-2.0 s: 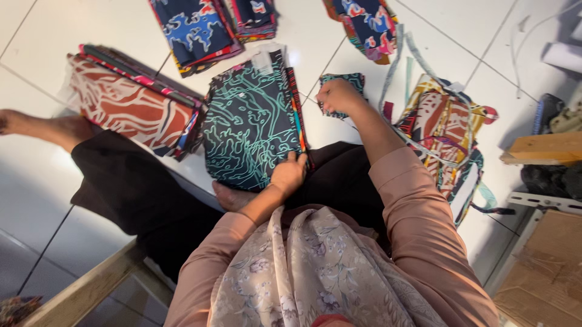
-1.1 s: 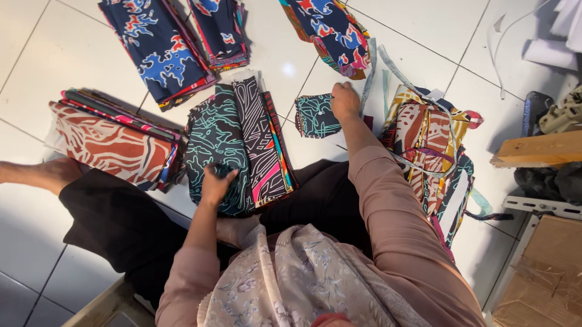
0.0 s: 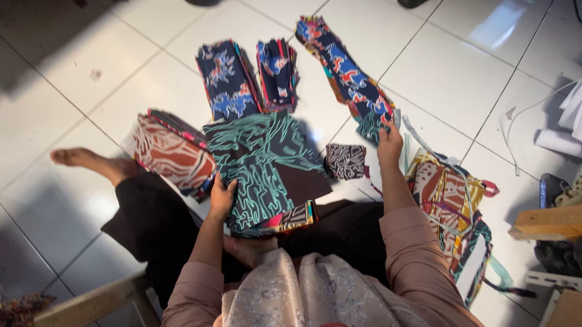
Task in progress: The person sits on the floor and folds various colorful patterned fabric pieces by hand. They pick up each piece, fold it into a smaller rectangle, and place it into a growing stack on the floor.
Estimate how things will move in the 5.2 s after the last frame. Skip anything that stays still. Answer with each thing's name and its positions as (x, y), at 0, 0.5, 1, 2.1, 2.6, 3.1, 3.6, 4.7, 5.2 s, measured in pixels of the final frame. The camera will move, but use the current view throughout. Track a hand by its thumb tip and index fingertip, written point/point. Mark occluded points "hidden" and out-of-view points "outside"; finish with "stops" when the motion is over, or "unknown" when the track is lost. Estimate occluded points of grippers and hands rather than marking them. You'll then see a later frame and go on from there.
large black and teal patterned fabric: (264, 168) (254, 173) (248, 165) (271, 168) (254, 173) (208, 141) (165, 142) (179, 134) (179, 134)
small black and teal fabric piece: (370, 128) (224, 204) (232, 196) (259, 190) hidden hidden hidden hidden hidden
large black, white and pink fabric: (273, 221) (273, 221) (273, 221) (273, 221) (273, 221) (273, 221) (273, 221) (278, 158) (274, 146)
left hand: (239, 178)/(229, 164) (200, 196)/(218, 186) (217, 191)/(227, 180) (254, 206)/(242, 184) (252, 193)/(241, 187) (201, 155)/(179, 128) (177, 161)/(159, 146) (310, 211)/(319, 198) (292, 171)/(291, 165)
right hand: (381, 129)/(382, 121) (225, 210)/(217, 206) (242, 207)/(243, 190) (322, 181)/(326, 177) (261, 226)/(258, 221) (290, 183)/(288, 181) (279, 194)/(280, 188) (343, 142)/(342, 134) (371, 142)/(373, 137)

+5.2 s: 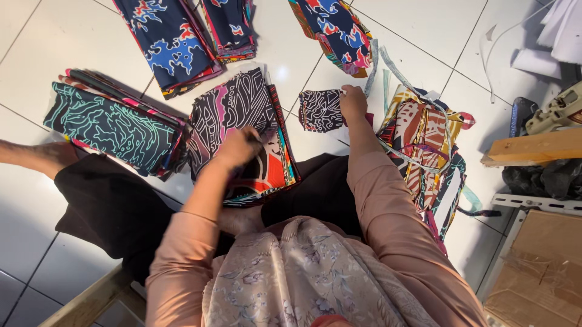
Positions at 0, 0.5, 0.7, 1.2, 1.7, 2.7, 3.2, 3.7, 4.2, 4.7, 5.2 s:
large black, white and pink fabric: (232, 118) (189, 101) (226, 146) (229, 124) (244, 155) (246, 158) (246, 154) (243, 155) (235, 160) (236, 153) (214, 163)
small black and white fabric piece: (321, 110) (319, 111) (320, 110) (330, 87) (312, 61) (249, 160) (244, 166) (242, 163) (235, 163) (235, 163) hidden
left hand: (257, 147)/(255, 140) (172, 187)/(167, 194) (200, 203)/(195, 205) (222, 138)/(221, 123) (227, 194)/(203, 180) (245, 158)/(223, 149) (252, 176)/(228, 163) (250, 172)/(240, 162) (281, 178)/(270, 168) (278, 163)/(273, 160) (210, 179)/(216, 183)
right hand: (340, 95)/(342, 88) (336, 99)/(341, 90) (340, 96)/(342, 92) (347, 77)/(345, 69) (324, 69)/(321, 59) (266, 163)/(268, 154) (293, 165)/(301, 153) (288, 160)/(296, 145) (288, 164)/(296, 146) (283, 159)/(286, 152) (228, 210)/(219, 198)

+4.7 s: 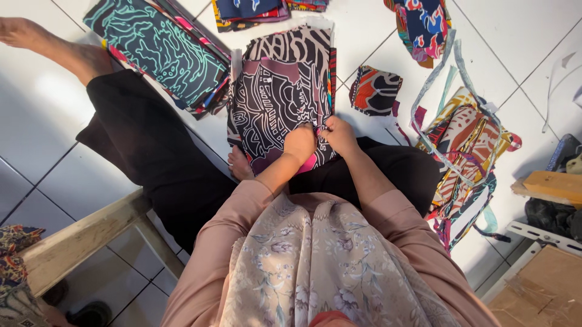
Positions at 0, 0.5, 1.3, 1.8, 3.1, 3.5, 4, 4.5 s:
large black, white and pink fabric: (277, 111) (255, 113) (249, 134) (130, 35) (160, 32) stops
large black, beige and orange fabric: (293, 45) (293, 45) (293, 45) (293, 45) (278, 78) (269, 61) (297, 81) (273, 91)
small black and orange fabric piece: (376, 91) (376, 91) (376, 91) (376, 91) (376, 91) (376, 91) (376, 91) (364, 83)
left hand: (313, 133)/(308, 130) (240, 130)/(243, 136) (231, 125)/(235, 107) (129, 45)/(93, 33) (285, 123)/(290, 114) (279, 51)/(281, 62) (254, 79)/(243, 45) (240, 118)/(225, 99)
right hand: (319, 132)/(324, 125) (254, 166)/(248, 152) (265, 159)/(251, 135) (188, 64)/(175, 27) (318, 99)/(313, 103) (296, 118)/(278, 92) (301, 145)/(300, 115) (385, 75)/(391, 68)

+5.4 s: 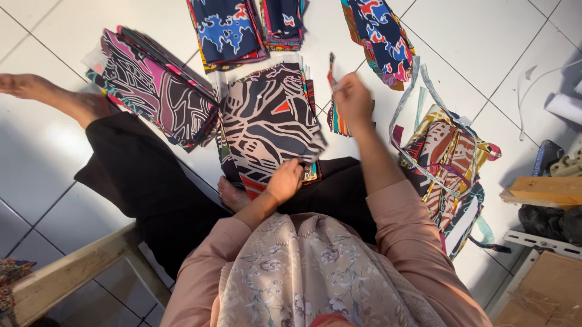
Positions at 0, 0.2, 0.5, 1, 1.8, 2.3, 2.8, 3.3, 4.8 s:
large black, beige and orange fabric: (270, 127) (262, 128) (270, 131) (270, 134) (246, 141) (241, 156) (146, 95) (151, 86) (151, 86)
small black and orange fabric piece: (333, 73) (282, 108) (266, 140) (260, 147) hidden hidden hidden hidden hidden
left hand: (301, 175)/(300, 170) (284, 170)/(284, 168) (257, 152)/(258, 149) (258, 152)/(246, 144) (235, 145)/(228, 144) (233, 145)/(236, 134) (144, 110)/(113, 100) (177, 153)/(158, 142) (222, 164)/(211, 148)
right hand: (338, 90)/(340, 88) (277, 126)/(279, 126) (271, 148)/(275, 144) (304, 152)/(323, 135) (257, 174)/(260, 162) (254, 168)/(241, 141) (272, 135)/(261, 108) (436, 297)/(438, 321) (389, 257)/(447, 280)

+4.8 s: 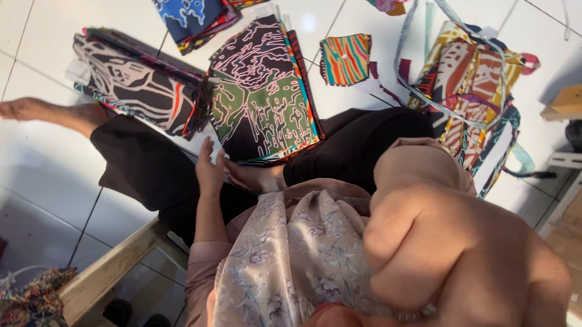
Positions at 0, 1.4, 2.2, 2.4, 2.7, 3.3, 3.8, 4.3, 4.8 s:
large green, black and pink fabric: (259, 95) (247, 93) (275, 39) (271, 85) (261, 100) (261, 103) (189, 101) (273, 101) (264, 118)
small orange and teal striped fabric piece: (346, 60) (346, 60) (346, 60) (346, 60) (343, 56) (346, 62) (358, 46) (369, 26) outside
left hand: (223, 150)/(208, 136) (284, 132)/(282, 130) (237, 72)/(229, 45) (223, 101)/(220, 83) (235, 130)/(225, 120) (242, 139)/(233, 131) (218, 131)/(202, 91) (273, 86)/(270, 47) (246, 150)/(228, 136)
right hand: (366, 270)/(440, 290) (287, 91)/(296, 101) (278, 140)/(246, 105) (264, 149)/(252, 119) (354, 31)/(355, 28) (364, 42)/(367, 40) (372, 28)/(376, 25) (389, 11)/(390, 0) (358, 3)/outside

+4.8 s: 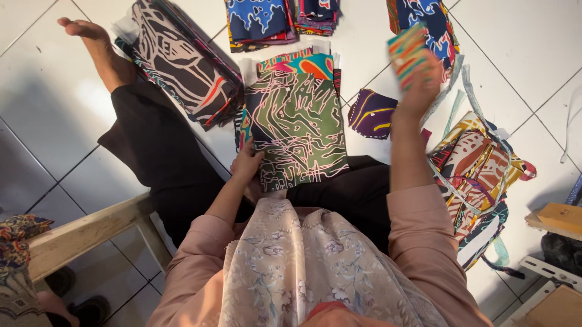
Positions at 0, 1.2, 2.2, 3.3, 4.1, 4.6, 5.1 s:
large green, black and pink fabric: (296, 129) (295, 123) (302, 111) stops
small orange and teal striped fabric piece: (409, 55) (289, 132) (295, 130) (339, 127) (358, 136) (359, 143) (382, 138)
left hand: (263, 152)/(250, 133) (283, 133)/(278, 128) (284, 125)/(283, 110) (325, 132)/(323, 131) (342, 143)/(341, 143) (347, 142)/(346, 143) (372, 159)/(370, 152)
right hand: (419, 66)/(423, 55) (335, 142)/(350, 132) (402, 94)/(405, 92) (391, 102)/(395, 100) (398, 97)/(408, 90) (402, 97)/(403, 96) (404, 89)/(408, 85)

